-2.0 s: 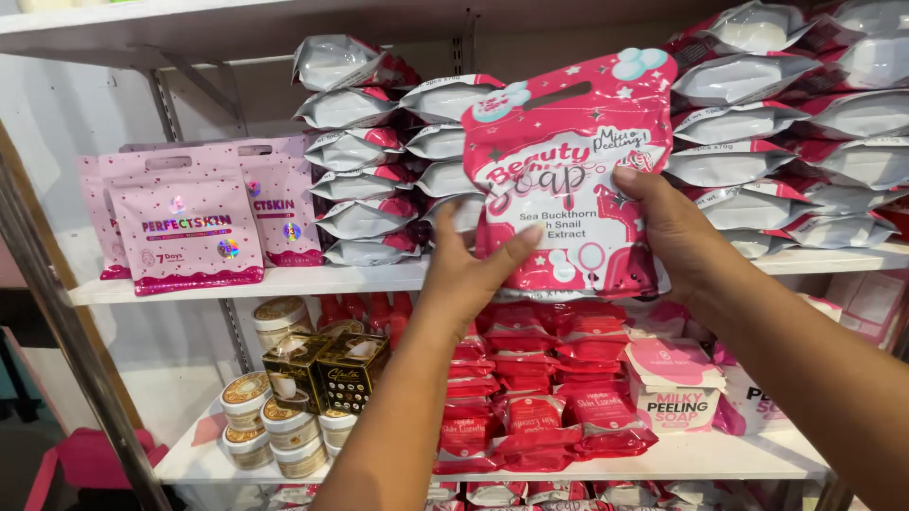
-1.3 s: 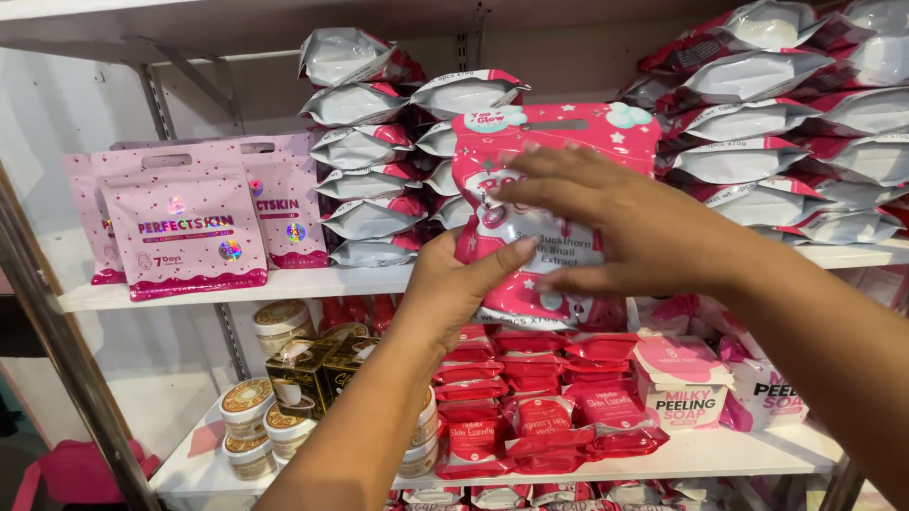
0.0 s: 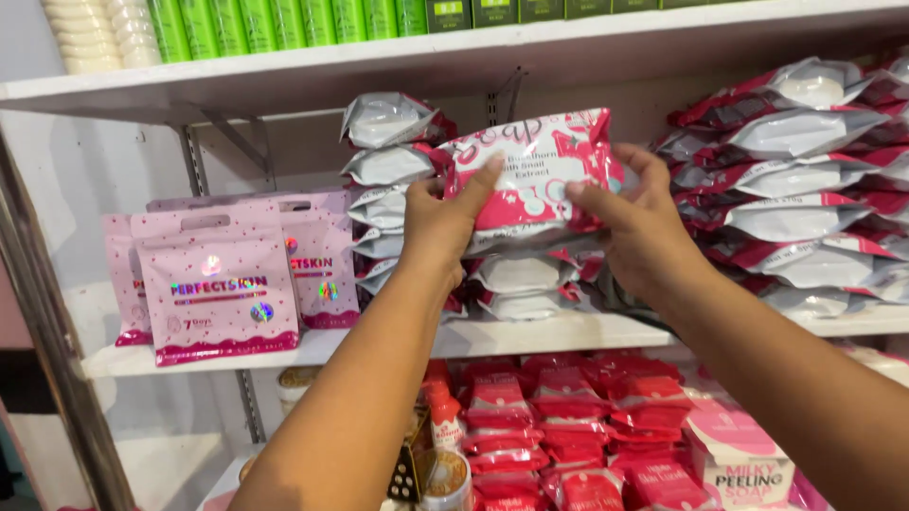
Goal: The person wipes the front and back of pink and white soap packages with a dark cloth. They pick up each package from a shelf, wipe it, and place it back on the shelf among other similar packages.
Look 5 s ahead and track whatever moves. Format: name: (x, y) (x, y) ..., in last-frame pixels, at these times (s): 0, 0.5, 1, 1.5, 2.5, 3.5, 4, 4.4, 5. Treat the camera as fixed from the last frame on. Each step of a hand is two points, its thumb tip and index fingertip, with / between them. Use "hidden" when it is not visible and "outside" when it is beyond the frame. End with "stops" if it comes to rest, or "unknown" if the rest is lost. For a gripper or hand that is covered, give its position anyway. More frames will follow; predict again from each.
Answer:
pink and white soap package: (528, 177) (517, 123) (505, 118) (506, 114) (497, 92) stops
pink and white soap package: hidden (599, 265) (599, 265) (599, 265) (599, 265) (645, 257) (647, 261) (668, 270) (686, 289)
dark gray-green cloth: (621, 297) (621, 297) (621, 297) (621, 297) (621, 297) (800, 282) (810, 287) outside (900, 334)
left hand: (498, 164)/(485, 170) (494, 152)/(469, 106) (477, 129)/(454, 119) (488, 151)/(466, 128) (565, 204)/(550, 137) (626, 259)/(622, 250) (624, 260)/(625, 259) (637, 267)/(640, 265) (660, 269)/(651, 288)
right hand: (576, 187)/(603, 149) (552, 89)/(598, 100) (532, 105)/(564, 111) (526, 108)/(564, 119) (619, 244)/(639, 205) (727, 295)/(754, 256) (737, 304)/(763, 259) (806, 328)/(849, 280) (803, 313)/(820, 283)

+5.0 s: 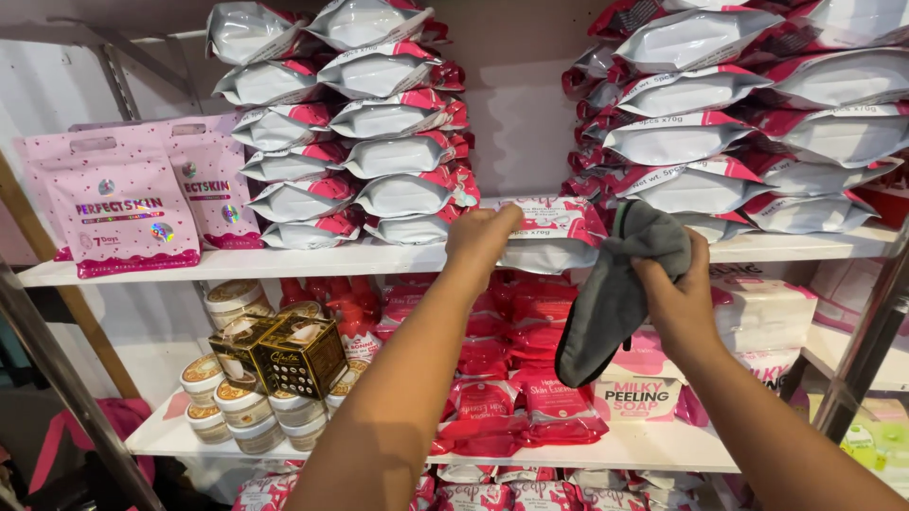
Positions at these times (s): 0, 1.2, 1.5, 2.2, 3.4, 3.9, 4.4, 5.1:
pink and white soap package: (543, 234) (446, 301) (253, 229) (287, 231) (279, 212) (273, 212) (340, 194) (382, 205)
dark gray-green cloth: (621, 284) (558, 372) (429, 188) (469, 195) (378, 264) (396, 276) (470, 258) (482, 185)
left hand: (517, 214)/(515, 233) (434, 329)/(410, 277) (281, 270)/(215, 250) (320, 251)/(284, 243) (309, 246)/(256, 237) (296, 251)/(242, 241) (350, 231)/(300, 213) (402, 239)/(374, 229)
right hand: (640, 259)/(666, 229) (624, 277)/(629, 233) (536, 184)/(556, 110) (510, 213)/(508, 185) (476, 281)/(474, 232) (506, 279)/(489, 229) (498, 244)/(497, 206) (500, 200)/(483, 179)

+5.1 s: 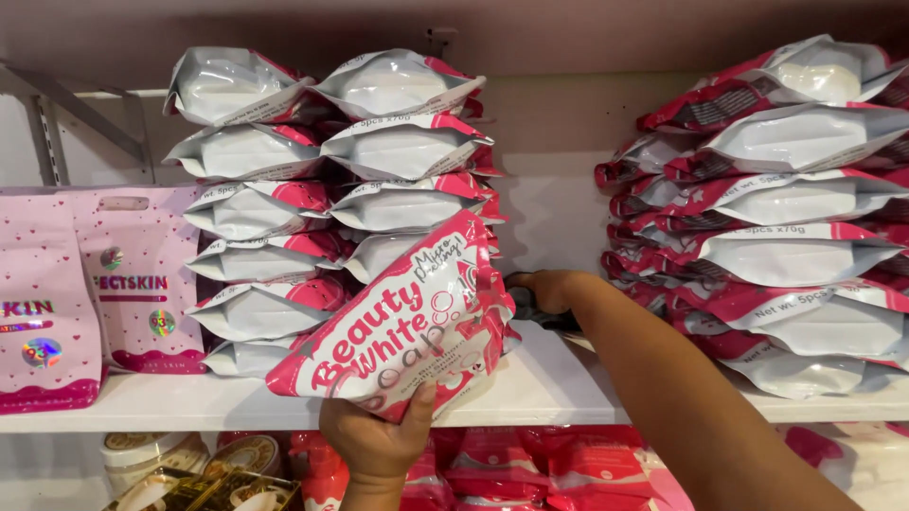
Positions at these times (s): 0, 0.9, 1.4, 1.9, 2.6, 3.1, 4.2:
pink and white soap package: (405, 326) (402, 320) (400, 326) (422, 337) (409, 323) (464, 404) outside
dark gray-green cloth: (534, 304) (596, 390) (567, 347) (554, 303) (566, 369) (726, 453) outside
left hand: (435, 379)/(393, 361) (423, 378)/(359, 341) (418, 385)/(356, 345) (444, 392)/(407, 359) (419, 382)/(368, 344) (463, 461)/(405, 404) outside/(589, 460)
right hand: (525, 306)/(503, 280) (617, 407)/(573, 355) (570, 347)/(551, 304) (536, 308)/(540, 274) (558, 394)/(558, 332) (737, 450)/(751, 374) (765, 408)/(733, 363)

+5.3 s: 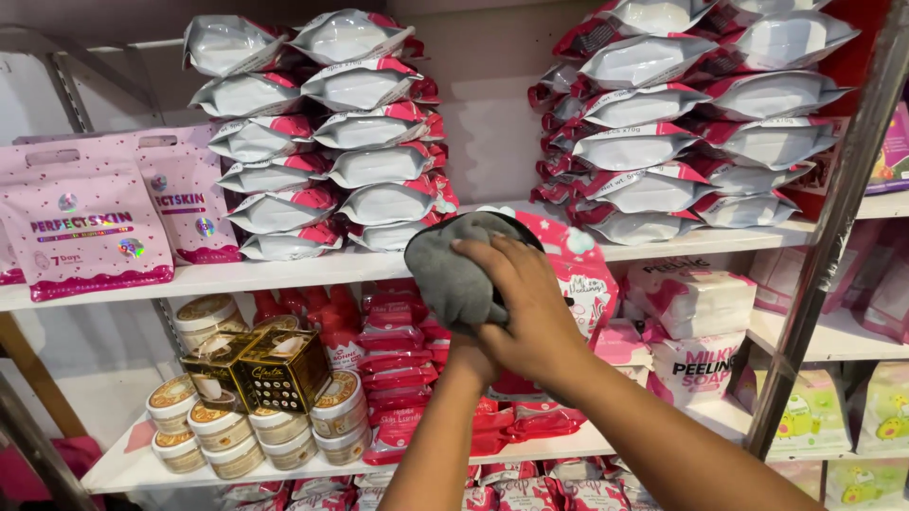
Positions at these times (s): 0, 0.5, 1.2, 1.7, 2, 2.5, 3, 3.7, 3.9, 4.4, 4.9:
pink and white soap package: (571, 291) (581, 276) (547, 279) (529, 285) (522, 284) (586, 361) (533, 335) (524, 330) (456, 314) (392, 284) (473, 346)
dark gray-green cloth: (466, 270) (507, 273) (680, 279) (625, 261) (659, 304) (567, 231) (643, 308) (626, 322) (611, 284) (523, 223) (571, 463)
left hand: (527, 303)/(505, 257) (532, 321)/(498, 257) (530, 314)/(510, 266) (538, 307)/(500, 260) (485, 278)/(441, 231) (554, 335)/(505, 255) (506, 306)/(451, 260) (494, 308)/(441, 265) (434, 296)/(401, 257) (364, 280)/(311, 247) (455, 343)/(421, 300)
right hand: (485, 320)/(466, 246) (513, 302)/(513, 231) (652, 204)/(620, 197) (626, 213)/(634, 184) (624, 275)/(612, 252) (598, 271)/(576, 267) (638, 290)/(605, 286) (612, 284)/(592, 273) (625, 267)/(600, 246) (556, 250)/(546, 201) (563, 452)/(536, 393)

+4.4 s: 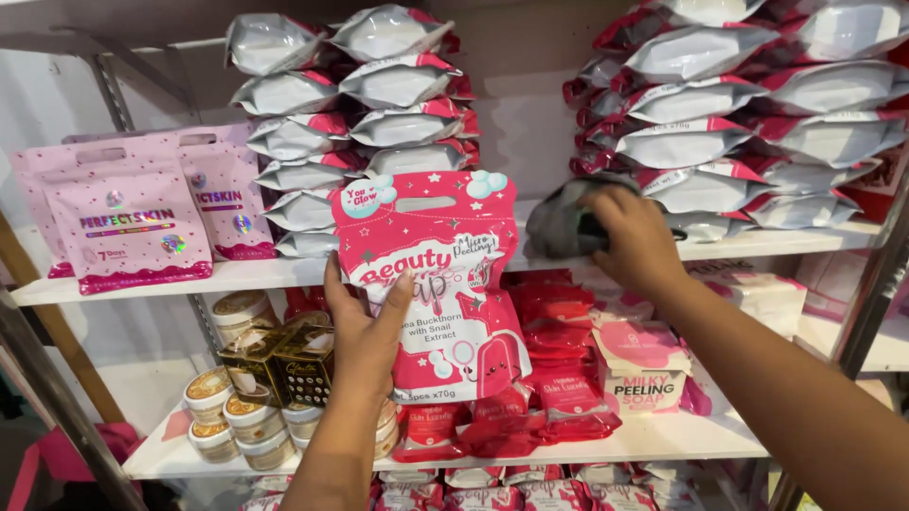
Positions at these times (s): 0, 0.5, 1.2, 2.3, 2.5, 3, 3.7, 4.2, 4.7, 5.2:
pink and white soap package: (433, 284) (513, 349) (543, 405) (556, 274) (557, 235) (545, 225) (521, 224) (519, 212) (523, 205) (508, 208)
dark gray-green cloth: (575, 220) (629, 480) outside stops
left hand: (407, 280)/(348, 245) (496, 346)/(458, 301) (536, 401)/(509, 363) (536, 230)/(457, 210) (529, 186)/(461, 190) (564, 289)/(549, 206) (525, 252)/(511, 224) (498, 246)/(490, 233) (517, 237)/(504, 222) (511, 234)/(499, 226)
right hand: (599, 250)/(591, 199) (605, 461)/(575, 398) (601, 497)/(587, 466) (610, 263)/(624, 229) (583, 242)/(606, 197) (561, 202)/(596, 205) (558, 247)/(543, 211) (551, 221)/(540, 198) (552, 203)/(546, 195) (527, 217)/(505, 203)

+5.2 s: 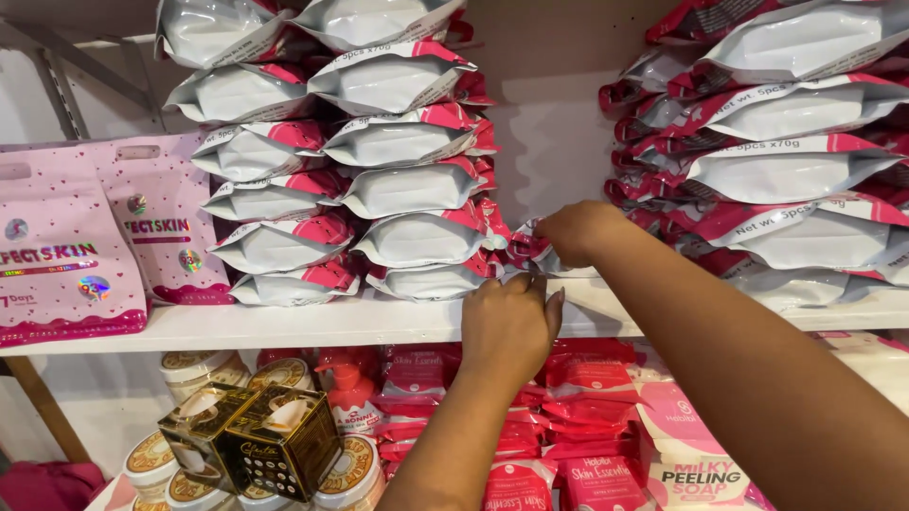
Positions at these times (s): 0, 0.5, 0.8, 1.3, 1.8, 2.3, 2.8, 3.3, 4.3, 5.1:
pink and white soap package: (547, 247) (535, 235) (558, 225) (564, 220) (552, 223) (557, 215) (567, 239) (567, 239) hidden hidden
left hand: (558, 295)/(540, 280) (561, 293)/(548, 270) (569, 291)/(554, 281) (567, 291)/(553, 284) (562, 289)/(547, 289) (560, 284)/(546, 286) (570, 422)/(532, 332) outside outside outside
right hand: (572, 258)/(542, 238) (538, 248)/(529, 209) (563, 275)/(555, 224) (558, 287)/(519, 226) (579, 252)/(557, 187) (569, 257)/(552, 196) (627, 381)/(569, 319) outside outside outside

